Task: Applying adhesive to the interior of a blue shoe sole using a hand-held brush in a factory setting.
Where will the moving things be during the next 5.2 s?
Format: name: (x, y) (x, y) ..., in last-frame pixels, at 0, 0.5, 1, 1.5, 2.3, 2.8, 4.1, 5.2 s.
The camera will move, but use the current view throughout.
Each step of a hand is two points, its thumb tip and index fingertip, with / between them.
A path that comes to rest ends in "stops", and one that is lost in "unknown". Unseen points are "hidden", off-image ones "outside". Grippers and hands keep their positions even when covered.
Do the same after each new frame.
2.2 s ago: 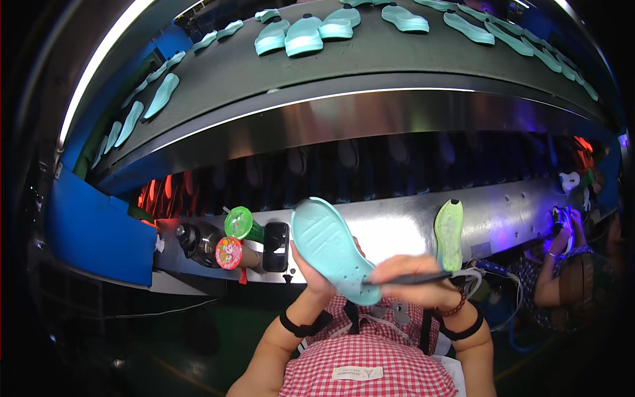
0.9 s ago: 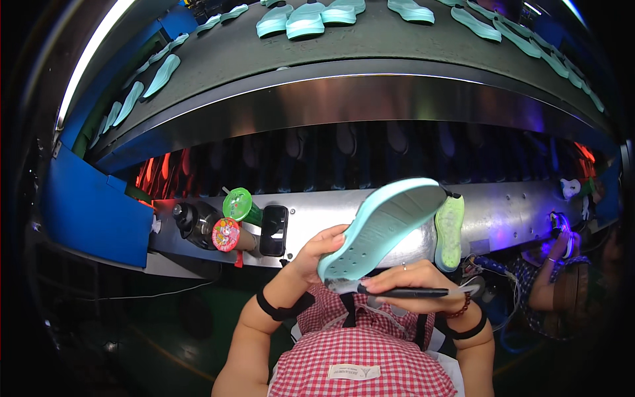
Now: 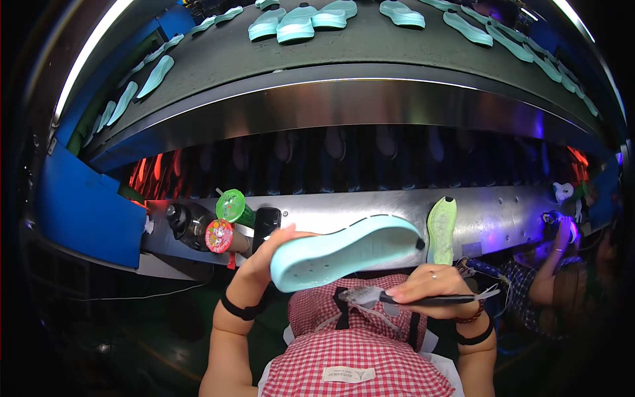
black-handled glue brush: (409, 298) (378, 306) (388, 272) (397, 263) (385, 264) (388, 258) (399, 287) (394, 246)
light blue shoe sole: (347, 252) (330, 243) (319, 235) (322, 219) (345, 197) (351, 198) (381, 253) (363, 225)
left hand: (293, 224)/(327, 227) (281, 225)/(337, 215) (268, 222)/(318, 198) (280, 210)/(330, 189) (312, 213)/(346, 195) (315, 212)/(352, 197) (359, 236)/(374, 241) (335, 224)/(360, 223)
right hand: (403, 305)/(396, 294) (372, 300)/(367, 293) (374, 291)/(370, 277) (386, 277)/(380, 265) (384, 262)/(380, 252) (376, 266)/(374, 252) (394, 298)/(380, 292) (389, 247)/(386, 237)

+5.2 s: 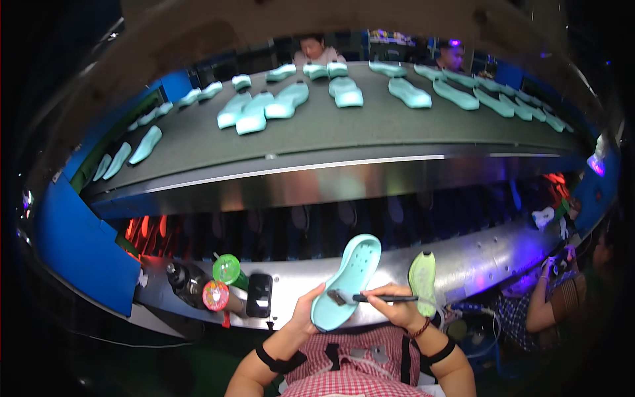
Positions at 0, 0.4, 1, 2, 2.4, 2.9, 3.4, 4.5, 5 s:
black-handled glue brush: (375, 298) (378, 278) (352, 304) (389, 293) (413, 284) (398, 278) (407, 276) (407, 283) (365, 277)
light blue shoe sole: (346, 283) (342, 285) (338, 286) (331, 279) (181, 151) (162, 139) stops
light blue shoe sole: (233, 110) (233, 110) (233, 110) (233, 110) (233, 110) (216, 114) (297, 114) (332, 301) (347, 304)
light blue shoe sole: (254, 113) (254, 113) (254, 113) (254, 113) (254, 113) (237, 117) (322, 108) (370, 114) (370, 114)
light blue shoe sole: (287, 100) (287, 100) (287, 100) (287, 100) (287, 100) (287, 100) (358, 93) (402, 112) (402, 112)
left hand: (322, 284)/(344, 282) (324, 286)/(342, 283) (329, 286)/(342, 280) (303, 282)/(329, 277) (161, 173)/(185, 154) (239, 139)/(229, 125) (293, 127)/(284, 113) (317, 302)/(342, 294) (314, 291)/(351, 283)
right hand: (371, 300)/(367, 292) (368, 278)/(367, 269) (347, 305)/(350, 286) (428, 285)/(404, 284) (443, 280)/(424, 278) (424, 274)/(407, 273) (421, 273)/(411, 270) (406, 286)/(405, 277) (356, 283)/(355, 275)

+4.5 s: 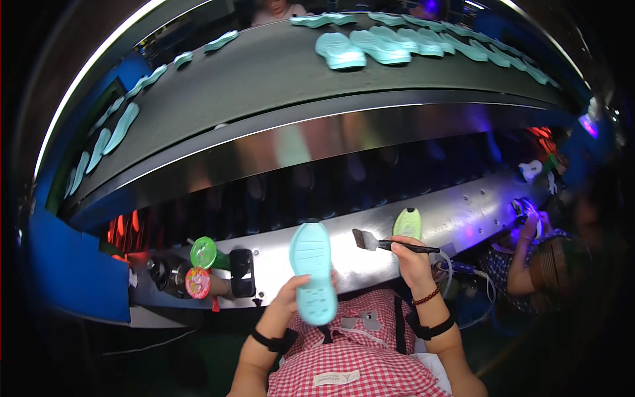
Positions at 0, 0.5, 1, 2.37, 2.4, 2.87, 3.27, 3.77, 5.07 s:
black-handled glue brush: (393, 245) (346, 243) (357, 270) (361, 276) (359, 274) (371, 307) (374, 294) (383, 308) (356, 292)
light blue shoe sole: (313, 273) (331, 273) (319, 273) (281, 241) (287, 232) (344, 250) (345, 277) (309, 276) (282, 257)
left hand: (298, 275)/(325, 262) (294, 262)/(333, 249) (277, 260)/(321, 248) (239, 265)/(286, 229) (250, 265)/(294, 231) (305, 261)/(329, 249) (315, 273)/(336, 270) (251, 246)/(303, 247) (234, 259)/(279, 228)
right hand: (392, 248)/(391, 239) (337, 250)/(336, 241) (349, 279)/(343, 269) (360, 286)/(353, 276) (361, 283)/(353, 273) (363, 314)/(351, 304) (381, 303)/(365, 298) (378, 316)/(370, 304) (356, 301)/(349, 290)

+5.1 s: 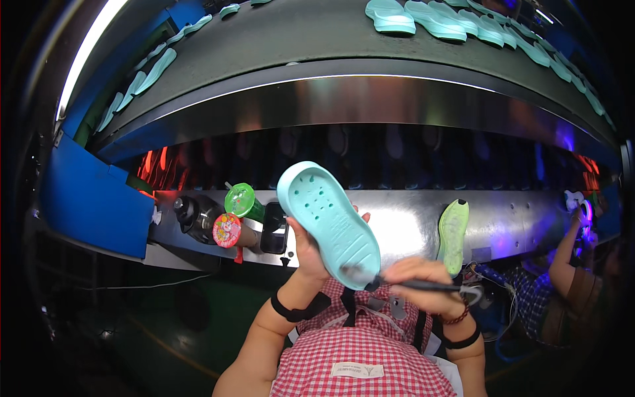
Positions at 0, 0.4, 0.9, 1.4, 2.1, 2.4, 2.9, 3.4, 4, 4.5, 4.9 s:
black-handled glue brush: (399, 281) (394, 268) (405, 275) (397, 295) (418, 273) (400, 276) (402, 247) (401, 269) (434, 235) (453, 245) (449, 238)
light blue shoe sole: (329, 226) (359, 210) (362, 203) (392, 248) (374, 252) (375, 239) (361, 231) (321, 190) (165, 60) stops
light blue shoe sole: (390, 17) (390, 17) (390, 17) (390, 17) (390, 17) (390, 17) (390, 17) (390, 17) (390, 17) (319, 41) (324, 229)
left hand: (274, 219)/(333, 193) (313, 226)/(353, 205) (316, 224)/(360, 205) (360, 235)/(381, 239) (351, 242)/(365, 244) (345, 233)/(368, 232) (338, 235)/(361, 230) (281, 211)/(307, 190) (355, 44)/(327, 13) (292, 56)/(290, 48) (299, 222)/(342, 214)
right hand: (395, 290)/(393, 278) (391, 281)/(386, 269) (390, 284)/(387, 270) (395, 303)/(383, 295) (422, 285)/(407, 278) (402, 284)/(392, 271) (397, 245)/(396, 237) (441, 261)/(410, 261) (455, 235)/(440, 228) (451, 250)/(456, 238) (447, 242)/(449, 232)

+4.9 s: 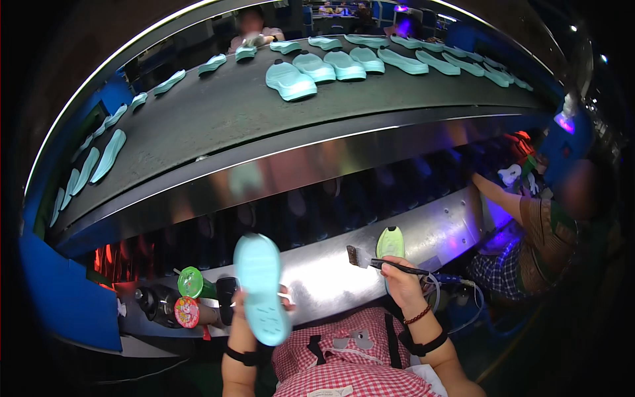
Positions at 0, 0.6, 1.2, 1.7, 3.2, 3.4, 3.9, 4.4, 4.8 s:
black-handled glue brush: (385, 264) (338, 258) (345, 269) (354, 295) (354, 307) (356, 303) (358, 303) (358, 315) (368, 317)
light blue shoe sole: (262, 289) (320, 289) (318, 290) (315, 293) (293, 286) (284, 286) (274, 282) (319, 268) (349, 294)
left hand: (243, 289)/(279, 274) (283, 278)/(322, 267) (277, 276)/(315, 263) (277, 279)/(316, 266) (247, 289)/(295, 263) (233, 295)/(279, 261) (223, 294)/(269, 257) (288, 286)/(314, 271) (318, 296)/(338, 291)
right hand: (384, 268)/(384, 259) (330, 264)/(328, 256) (334, 287)/(329, 277) (339, 301)/(332, 291) (352, 315)/(344, 306) (352, 319)/(344, 310) (354, 316)/(347, 305) (350, 323)/(341, 315) (367, 330)/(355, 324)

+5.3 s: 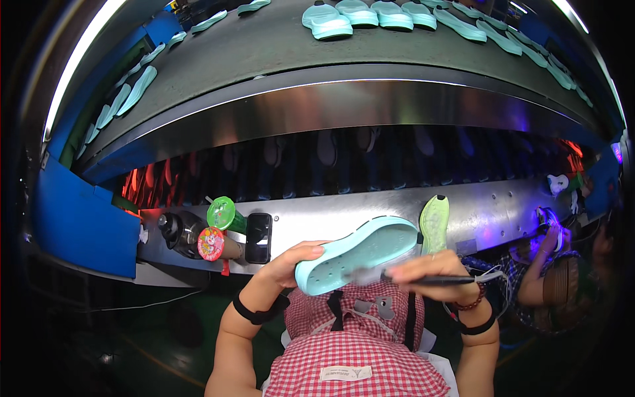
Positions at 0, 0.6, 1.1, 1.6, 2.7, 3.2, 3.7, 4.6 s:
black-handled glue brush: (412, 279) (383, 260) (361, 277) (353, 252) (367, 268) (355, 282) (360, 298) (390, 274)
light blue shoe sole: (357, 255) (334, 256) (328, 250) (332, 224) (304, 226) (314, 208) (330, 206) (343, 239)
left hand: (318, 251)/(342, 245) (290, 233)/(347, 224) (281, 232)/(334, 213) (301, 213)/(342, 209) (266, 222)/(310, 201) (283, 230)/(315, 208) (286, 220)/(327, 209) (321, 233)/(343, 232)
right hand: (401, 288)/(392, 281) (371, 273)/(368, 261) (358, 286)/(352, 275) (354, 284)/(343, 274) (370, 280)/(364, 266) (346, 291)/(340, 278) (351, 306)/(343, 296) (381, 282)/(372, 270)

